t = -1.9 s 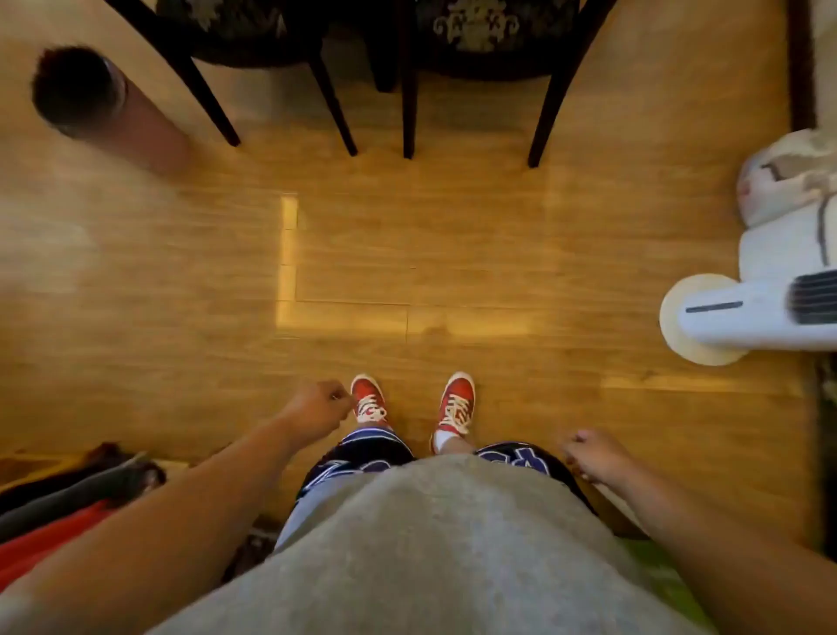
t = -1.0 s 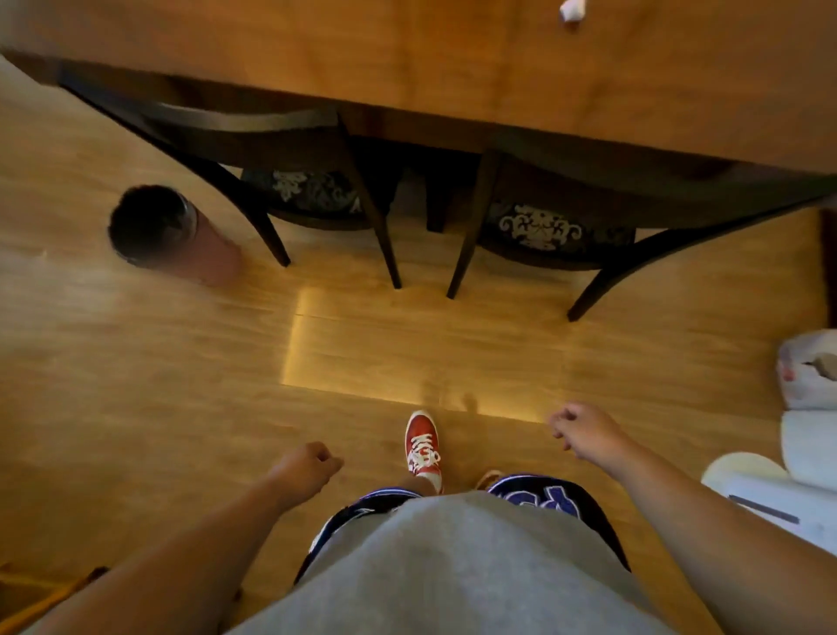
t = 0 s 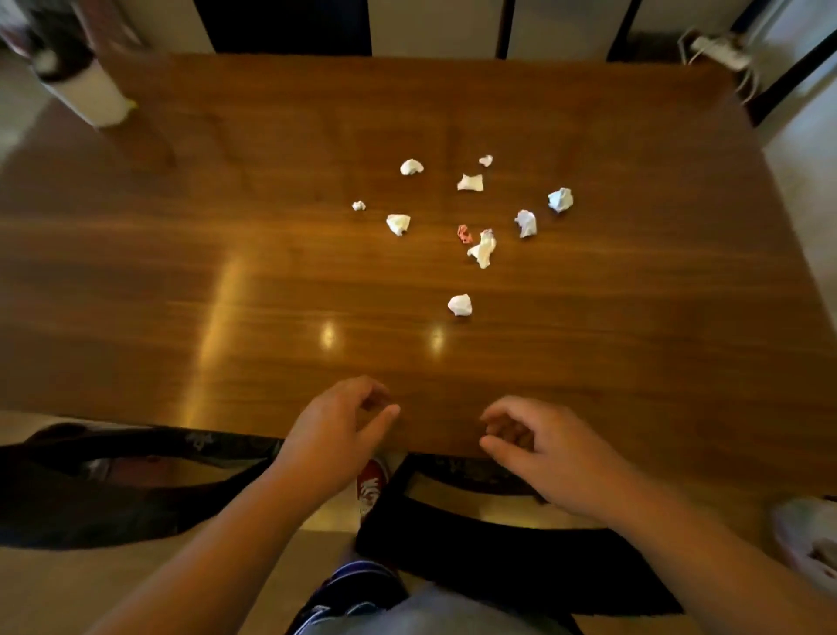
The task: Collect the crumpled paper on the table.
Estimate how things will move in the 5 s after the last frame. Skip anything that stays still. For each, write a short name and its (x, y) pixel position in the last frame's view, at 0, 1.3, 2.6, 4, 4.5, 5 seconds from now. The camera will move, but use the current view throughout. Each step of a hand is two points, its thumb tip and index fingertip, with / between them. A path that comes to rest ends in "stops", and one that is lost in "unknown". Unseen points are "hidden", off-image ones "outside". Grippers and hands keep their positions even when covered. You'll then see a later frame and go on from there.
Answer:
white crumpled paper wad: (412, 166) (412, 166) (405, 167) (447, 288) hidden hidden
left hand: (398, 407)/(397, 393) (383, 281)/(373, 256) (381, 280)/(374, 259) (444, 303)/(449, 292) (468, 320)/(465, 309) (469, 245)/(480, 229)
right hand: (480, 440)/(472, 424) (481, 163)/(474, 162) (413, 176)/(405, 157) (444, 281)/(426, 281) (485, 328)/(479, 330) (536, 353)/(520, 360)

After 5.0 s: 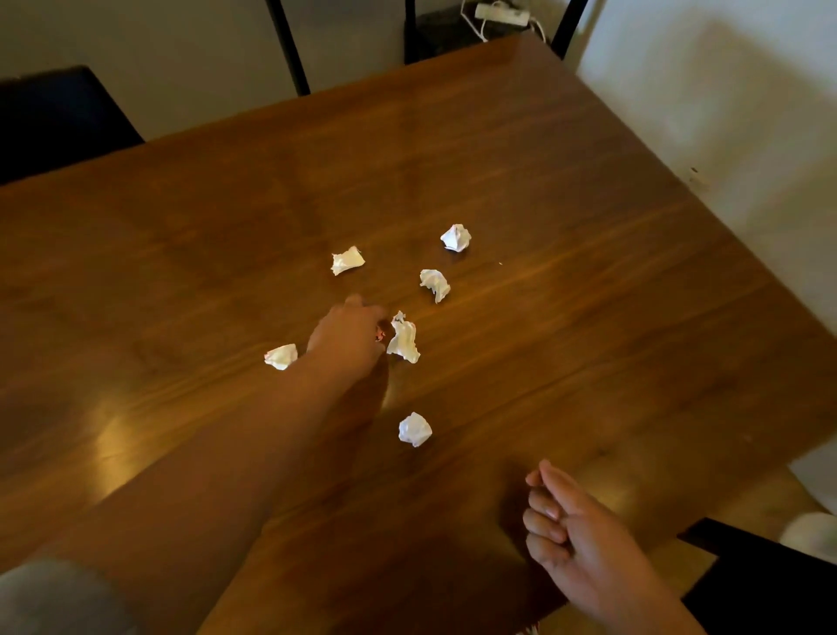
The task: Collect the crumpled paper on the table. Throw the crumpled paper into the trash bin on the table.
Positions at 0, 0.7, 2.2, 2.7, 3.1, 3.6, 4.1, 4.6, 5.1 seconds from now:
pink crumpled paper: (382, 334) hidden outside hidden hidden hidden hidden hidden hidden
flat white crumpled paper: (347, 261) hidden outside hidden hidden hidden hidden hidden hidden
left hand: (383, 340)/(386, 312) (378, 281)/(362, 271) outside unknown
right hand: (542, 464)/(527, 481) (578, 508)/(563, 529) outside unknown

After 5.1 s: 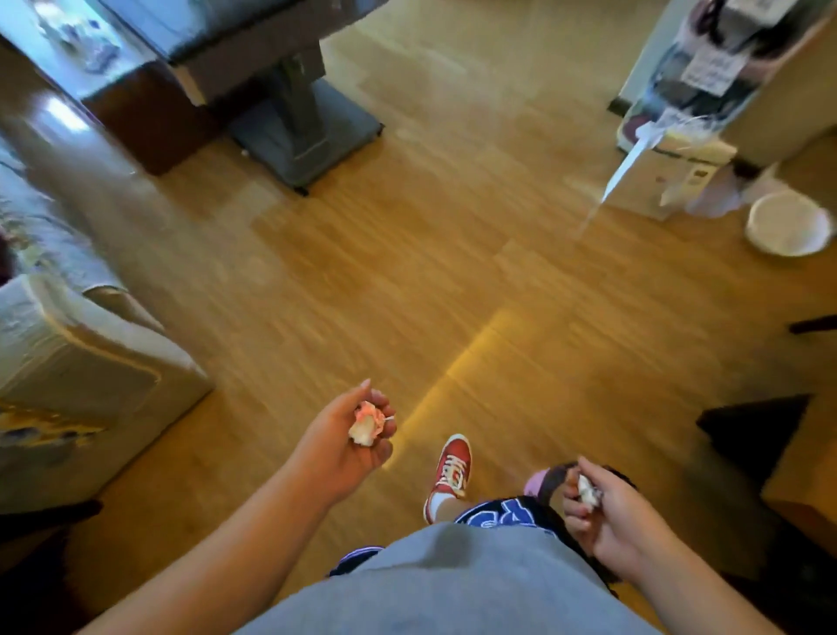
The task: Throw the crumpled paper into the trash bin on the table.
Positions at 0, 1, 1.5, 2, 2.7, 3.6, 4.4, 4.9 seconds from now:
white crumpled paper wad: (588, 492) (650, 203) (786, 240) outside outside hidden hidden hidden
pink crumpled paper: (371, 415) (502, 166) (678, 135) (740, 117) outside outside outside outside
flat white crumpled paper: (362, 431) (511, 124) (716, 86) (787, 69) outside hidden hidden hidden
left hand: (376, 386)/(382, 403) (534, 114)/(532, 118) (743, 81)/(741, 86) (813, 69)/(810, 76) outside outside outside outside
right hand: (571, 460)/(569, 482) (650, 192)/(641, 190) (788, 234)/(777, 228) outside outside outside outside outside

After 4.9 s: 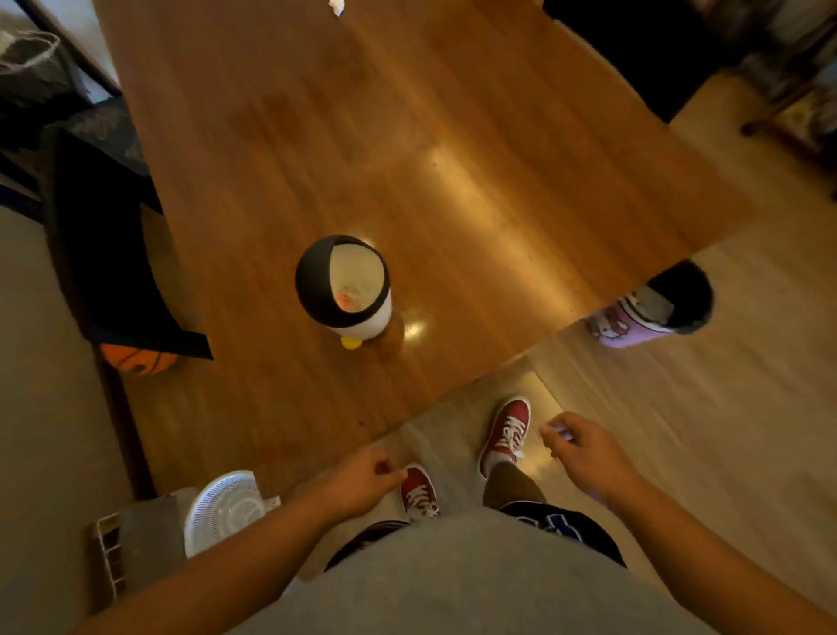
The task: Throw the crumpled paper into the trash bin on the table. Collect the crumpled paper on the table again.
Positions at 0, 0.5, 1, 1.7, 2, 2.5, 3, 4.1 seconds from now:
left hand: (408, 473)/(395, 485) (541, 487)/(535, 497) (736, 473)/(724, 481) outside outside outside outside (752, 38)/(759, 41)
right hand: (541, 428)/(541, 435) (786, 628)/outside outside outside outside outside outside outside

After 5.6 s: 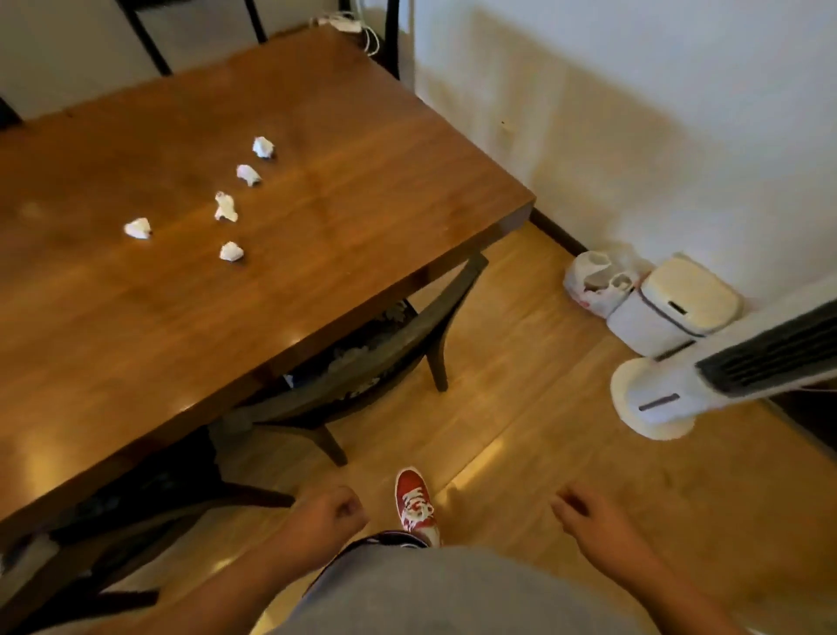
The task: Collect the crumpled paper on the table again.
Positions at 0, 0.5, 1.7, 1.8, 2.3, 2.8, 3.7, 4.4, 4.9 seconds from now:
long cream crumpled paper: (225, 207) (225, 207) (225, 213) (227, 219) (225, 214) (123, 212) (265, 204) (353, 201) (374, 214)
cream crumpled paper wad: (137, 229) (137, 229) (137, 229) (137, 229) (137, 229) (133, 230) hidden (349, 193) (368, 208)
bluish-white crumpled paper: (247, 174) (247, 174) (247, 174) (247, 174) (247, 174) (247, 174) (247, 174) (253, 176) (274, 192)
left hand: (370, 512)/(363, 520) (372, 295)/(372, 291) (222, 271)/(173, 276) (216, 265)/(169, 271) (211, 264)/(171, 272) (210, 269)/(174, 276) (206, 269)/(173, 276) (262, 181)/(243, 159) (274, 175)/(277, 180)
right hand: (549, 505)/(552, 517) (436, 277)/(432, 277) (224, 217)/(206, 197) (225, 220)/(208, 205) (215, 215)/(207, 206) (131, 233)/(117, 214) (241, 191)/(242, 198) (343, 168)/(326, 185) (356, 184)/(344, 202)

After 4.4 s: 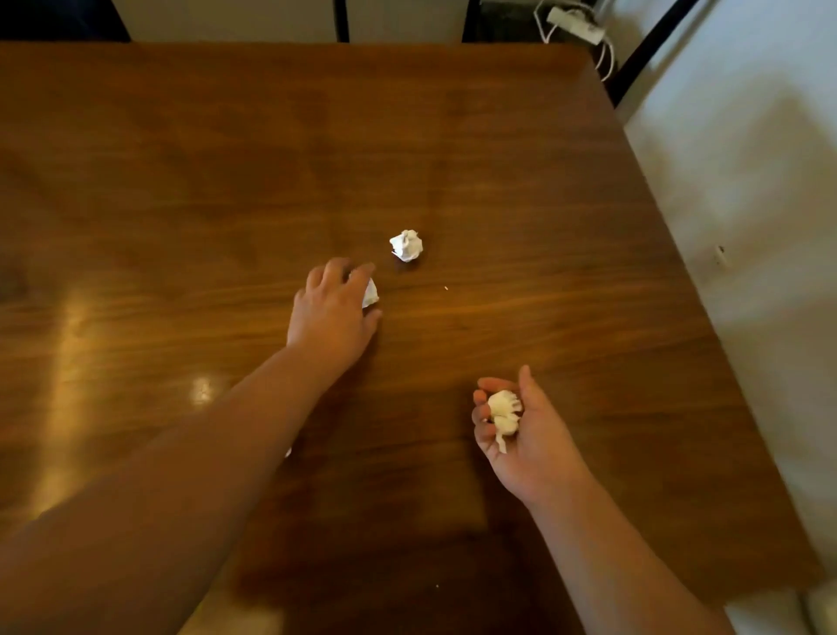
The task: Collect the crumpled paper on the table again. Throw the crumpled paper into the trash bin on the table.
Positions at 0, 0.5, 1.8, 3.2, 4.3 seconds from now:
long cream crumpled paper: (505, 426) (569, 557) hidden hidden hidden
cream crumpled paper wad: (504, 403) (528, 475) outside hidden hidden
bluish-white crumpled paper: (369, 293) (384, 424) hidden hidden hidden
left hand: (379, 310)/(368, 260) (399, 386)/(400, 407) unknown
right hand: (518, 368)/(474, 383) (531, 433)/(494, 458) unknown

